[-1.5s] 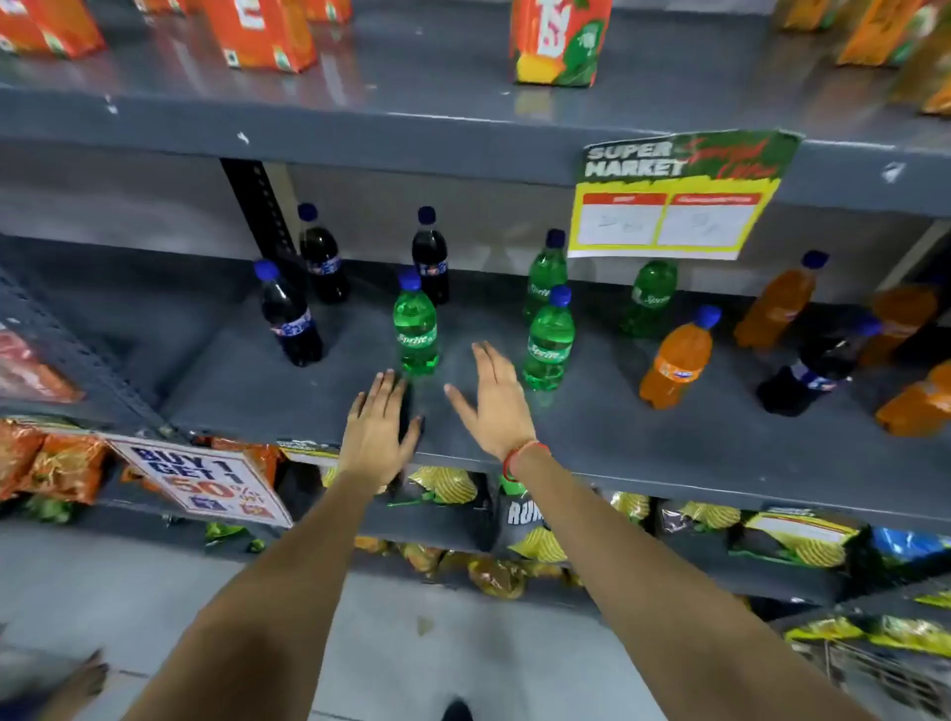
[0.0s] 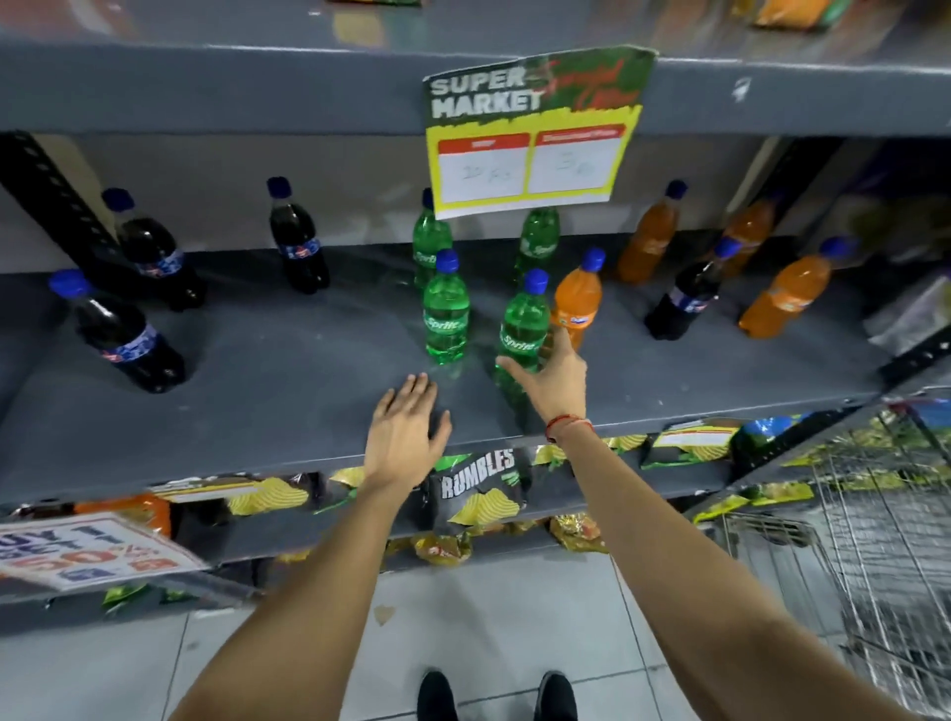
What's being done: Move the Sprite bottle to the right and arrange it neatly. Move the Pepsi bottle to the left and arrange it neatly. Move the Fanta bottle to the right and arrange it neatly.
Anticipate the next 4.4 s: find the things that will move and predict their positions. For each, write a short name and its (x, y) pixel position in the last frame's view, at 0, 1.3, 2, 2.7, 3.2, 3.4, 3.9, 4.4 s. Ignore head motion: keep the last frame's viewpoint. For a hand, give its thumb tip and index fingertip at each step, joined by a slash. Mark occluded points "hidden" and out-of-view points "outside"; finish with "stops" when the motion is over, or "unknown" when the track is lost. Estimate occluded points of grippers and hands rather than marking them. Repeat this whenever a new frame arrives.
dark Pepsi bottle: (688, 296) (596, 366) (294, 312) (289, 323) (282, 323) stops
left hand: (444, 411)/(425, 394) (447, 407)/(431, 393) (290, 418)/(285, 401) (291, 424)/(283, 399) (290, 423)/(281, 403) (289, 424)/(280, 403) (489, 412)/(462, 385) (516, 400)/(485, 383)
right hand: (497, 357)/(535, 333) (550, 387)/(587, 366) (282, 352)/(319, 324) (292, 374)/(303, 345) (279, 371)/(310, 347) (292, 371)/(328, 341) (538, 389)/(546, 381) (583, 357)/(607, 330)

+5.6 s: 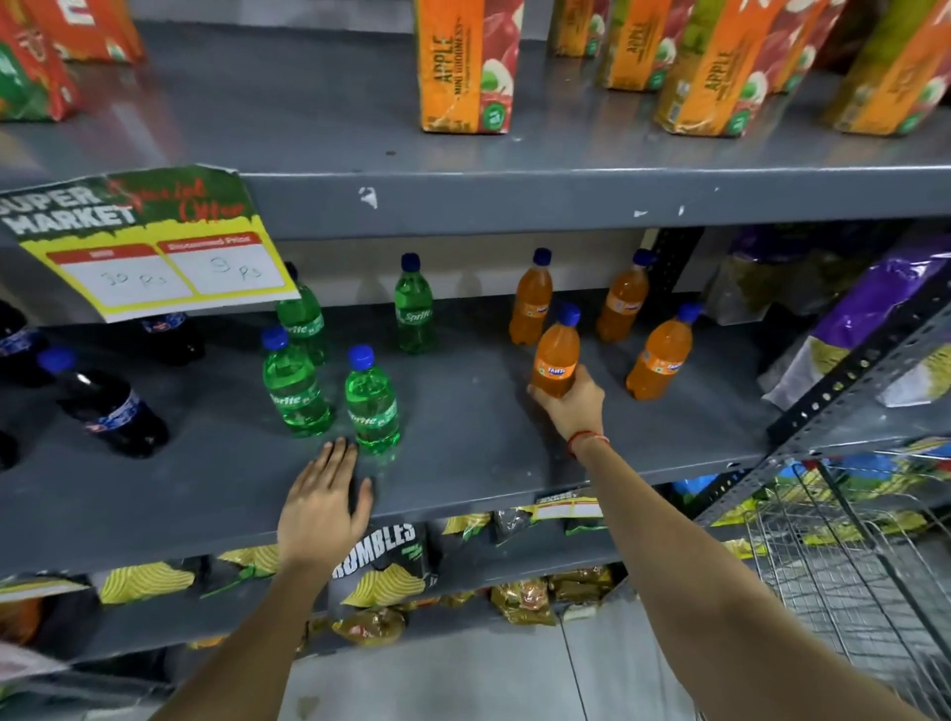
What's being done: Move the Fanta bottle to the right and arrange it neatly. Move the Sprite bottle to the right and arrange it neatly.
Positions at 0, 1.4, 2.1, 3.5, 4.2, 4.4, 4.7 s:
green Sprite bottle: (371, 403) (371, 403) (401, 377) (426, 370) stops
right hand: (530, 388)/(554, 375) (493, 417)/(536, 392) (380, 403)/(409, 382) (412, 415)/(435, 388) (449, 404)/(487, 388) (517, 390)/(573, 384) (538, 387)/(578, 377)

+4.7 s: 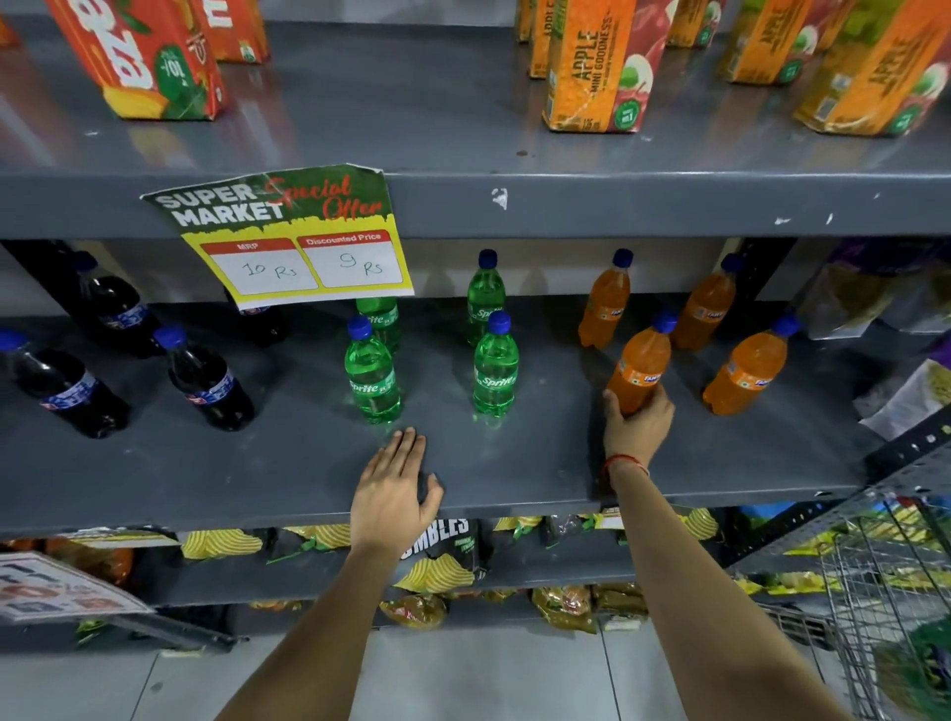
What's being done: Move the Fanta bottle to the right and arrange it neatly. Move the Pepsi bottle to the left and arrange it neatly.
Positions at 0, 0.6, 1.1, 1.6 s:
left hand: (429, 478)/(416, 452) (358, 480)/(348, 461) (230, 491)/(221, 472) (225, 492)/(222, 471)
right hand: (608, 394)/(649, 385) (533, 402)/(564, 391) (233, 452)/(268, 407) (206, 424)/(241, 391)

